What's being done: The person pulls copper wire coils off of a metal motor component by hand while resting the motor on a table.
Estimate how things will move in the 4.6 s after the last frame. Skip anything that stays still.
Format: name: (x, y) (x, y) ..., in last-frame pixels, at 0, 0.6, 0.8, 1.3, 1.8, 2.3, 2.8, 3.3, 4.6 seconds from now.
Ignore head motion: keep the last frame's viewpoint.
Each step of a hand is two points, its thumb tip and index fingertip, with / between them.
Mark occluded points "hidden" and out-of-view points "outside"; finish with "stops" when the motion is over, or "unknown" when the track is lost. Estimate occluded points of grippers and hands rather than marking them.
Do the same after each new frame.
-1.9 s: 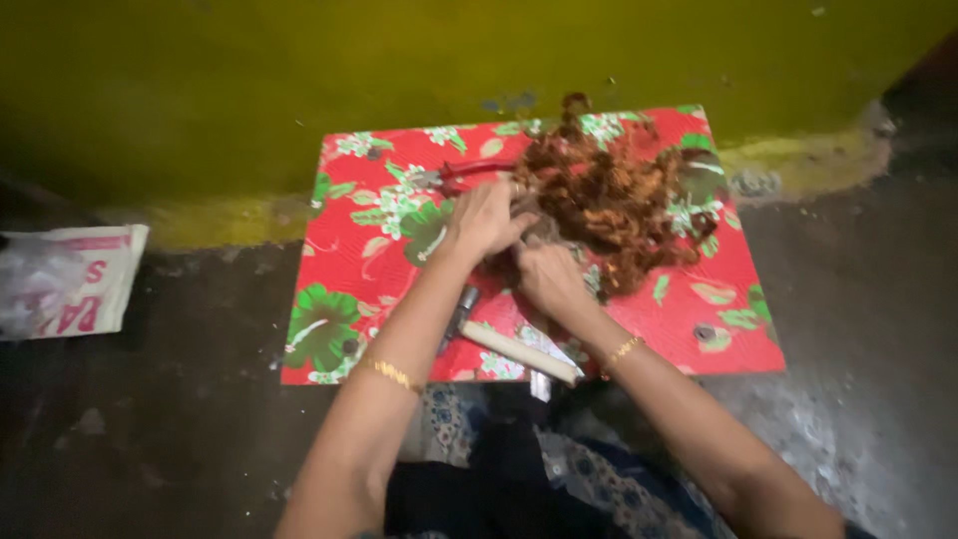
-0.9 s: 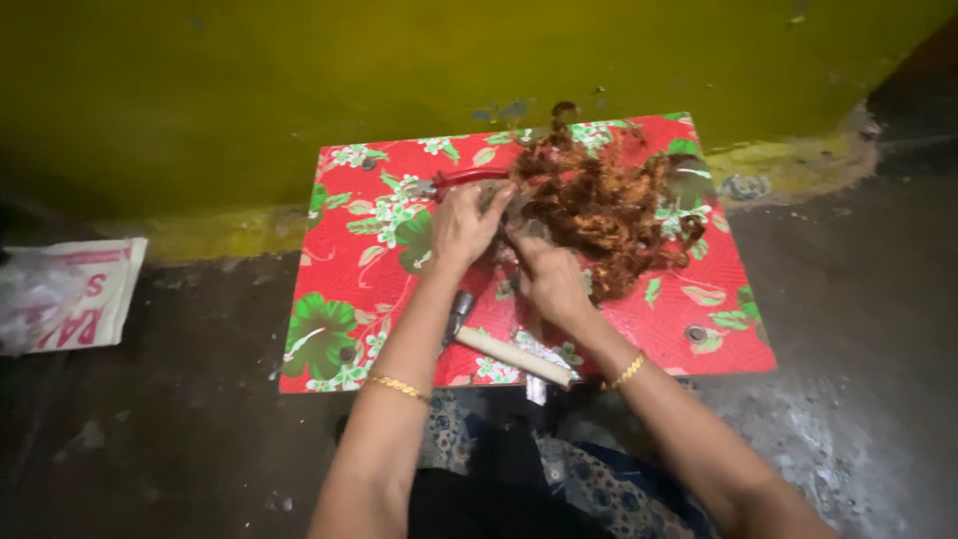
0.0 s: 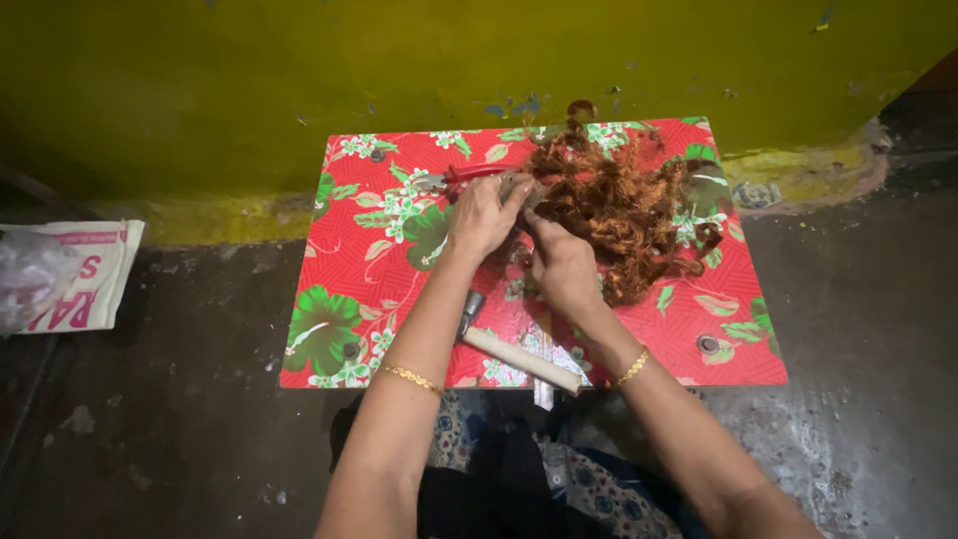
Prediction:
right hand: (538, 245)/(529, 213) (518, 254)/(520, 242) (524, 247)/(524, 229) (520, 237)/(524, 228) (526, 239)/(524, 225) (529, 233)/(540, 226) (525, 240)/(531, 231) (519, 243)/(516, 229) (516, 241)/(515, 226)

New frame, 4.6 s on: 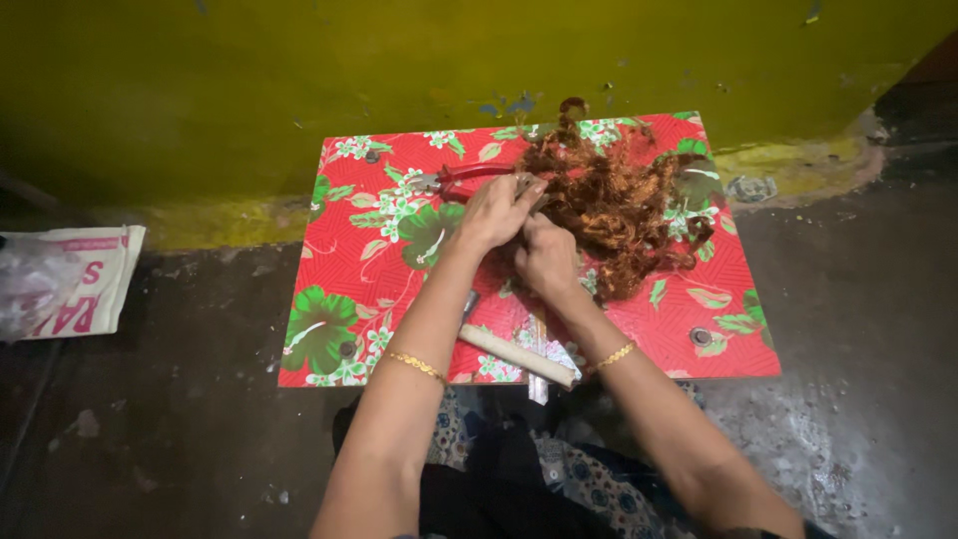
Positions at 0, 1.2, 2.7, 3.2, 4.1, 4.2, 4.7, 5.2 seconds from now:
round metal motor stator: (510, 214) (514, 214) (495, 215) (489, 215) (493, 217) stops
left hand: (542, 185)/(529, 190) (541, 190)/(538, 181) (497, 193)/(498, 178) (500, 181)/(499, 176) (511, 183)/(507, 176) (512, 181)/(509, 173) (520, 181)/(516, 175) (525, 185)/(520, 181)
right hand: (517, 238)/(516, 223) (534, 256)/(527, 239) (562, 283)/(541, 219) (531, 273)/(517, 215) (533, 253)/(514, 220) (528, 254)/(514, 226) (511, 235)/(512, 220) (508, 247)/(512, 238)

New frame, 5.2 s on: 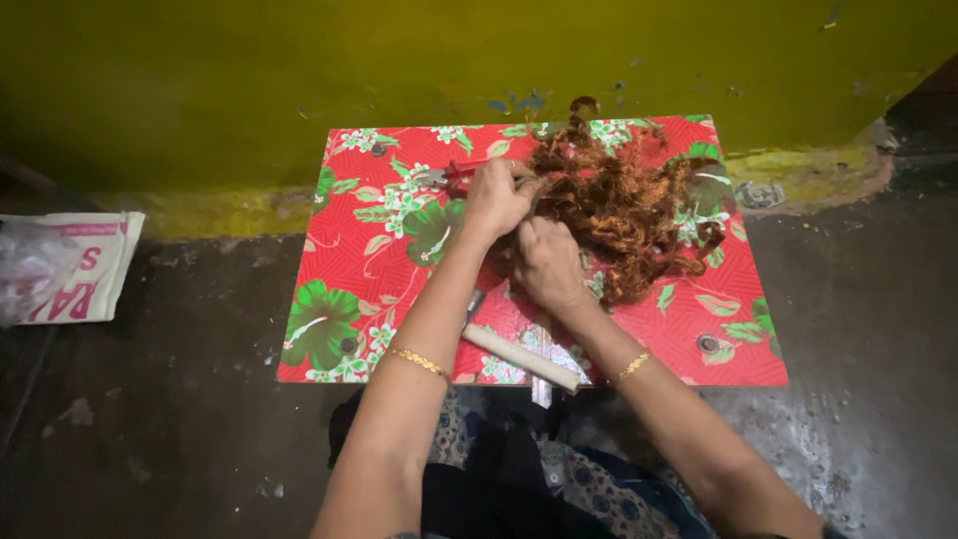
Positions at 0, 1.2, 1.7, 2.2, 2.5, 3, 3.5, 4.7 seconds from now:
round metal motor stator: (509, 214) (520, 216) (518, 213) (520, 215) (520, 216) (519, 216) (527, 219) (534, 228)
left hand: (537, 184)/(531, 180) (548, 185)/(540, 181) (545, 184)/(541, 179) (547, 185)/(541, 180) (547, 185)/(539, 182) (548, 186)/(543, 179) (557, 193)/(552, 182) (568, 199)/(565, 193)
right hand: (518, 246)/(522, 238) (531, 231)/(537, 213) (528, 244)/(532, 235) (536, 234)/(535, 212) (533, 227)/(529, 211) (529, 245)/(532, 234) (545, 262)/(538, 248) (546, 235)/(546, 219)

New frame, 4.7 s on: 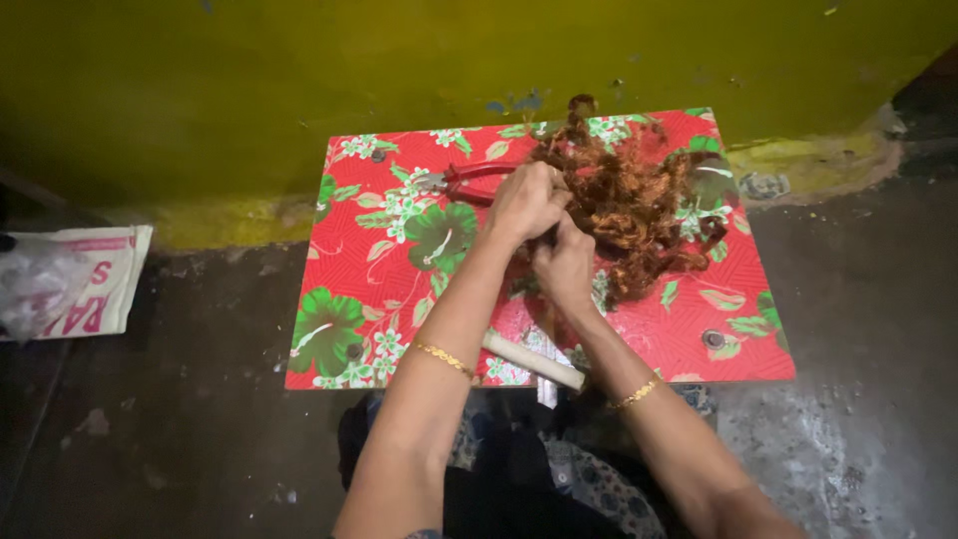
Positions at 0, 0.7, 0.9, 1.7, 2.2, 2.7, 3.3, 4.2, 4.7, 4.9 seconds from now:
left hand: (565, 195)/(563, 189) (571, 196)/(564, 188) (570, 192)/(565, 185) (556, 185)/(548, 180) (556, 186)/(546, 182) (555, 188)/(547, 181) (556, 187)/(548, 179) (553, 182)/(546, 177) stops
right hand: (546, 232)/(545, 216) (534, 232)/(527, 235) (541, 243)/(542, 239) (542, 231)/(541, 216) (514, 227)/(520, 209) (517, 235)/(519, 222) (525, 232)/(528, 219) (537, 233)/(537, 219) (534, 233)/(538, 216) (534, 238)/(536, 229)

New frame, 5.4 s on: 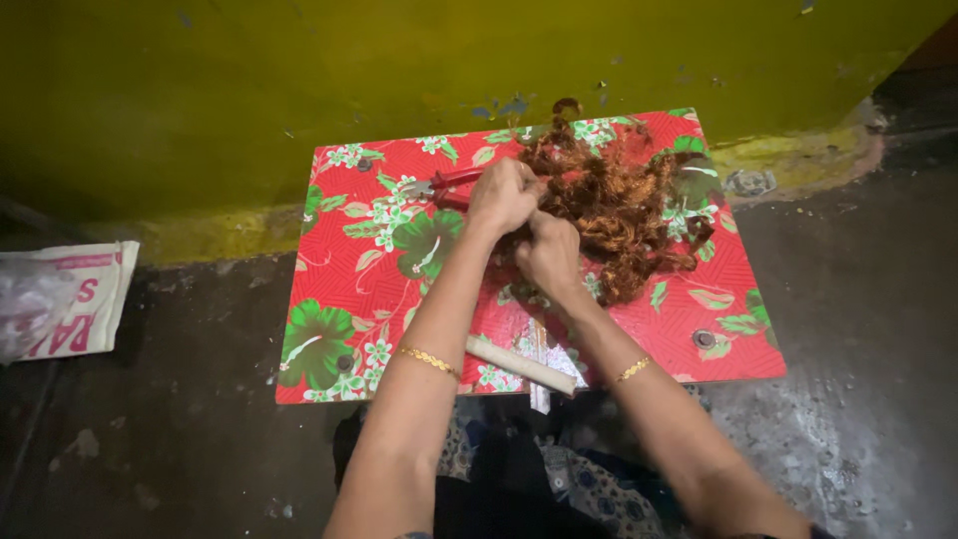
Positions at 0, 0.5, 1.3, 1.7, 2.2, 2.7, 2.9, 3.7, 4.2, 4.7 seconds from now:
left hand: (542, 187)/(533, 181) (544, 187)/(536, 182) (538, 197)/(538, 188) (527, 185)/(524, 180) (522, 183)/(519, 184) (535, 189)/(528, 190) stops
right hand: (530, 239)/(524, 219) (530, 243)/(530, 229) (551, 304)/(553, 293) (532, 306)/(535, 296) (548, 263)/(550, 255) (545, 259)/(545, 248) (543, 259)/(545, 239) (537, 245)/(541, 236) (523, 243)/(530, 230) (522, 242)/(525, 233)

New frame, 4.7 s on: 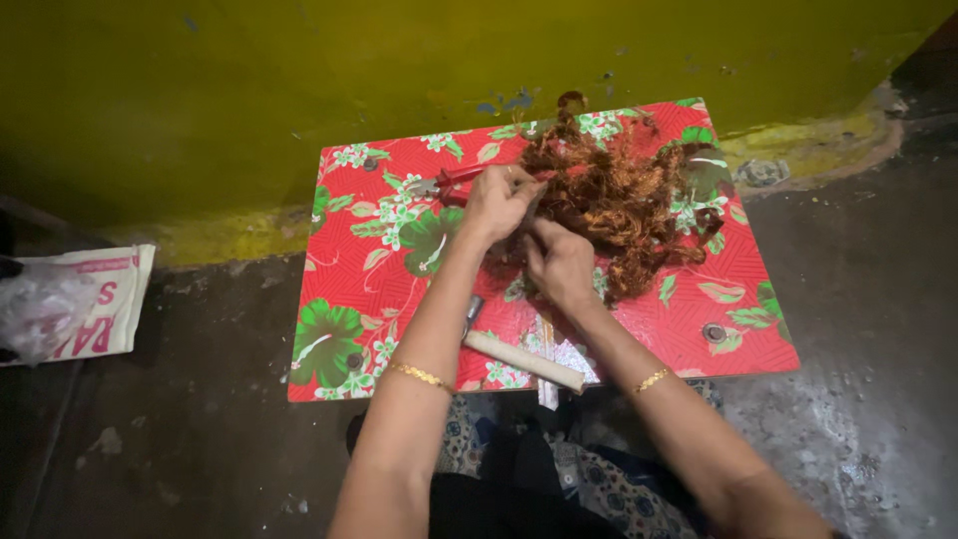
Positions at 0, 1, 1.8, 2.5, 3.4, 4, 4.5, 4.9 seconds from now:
right hand: (527, 240)/(531, 231) (522, 239)/(529, 231) (512, 248)/(516, 230) (548, 229)/(546, 229) (526, 233)/(530, 222) (518, 237)/(521, 233) stops

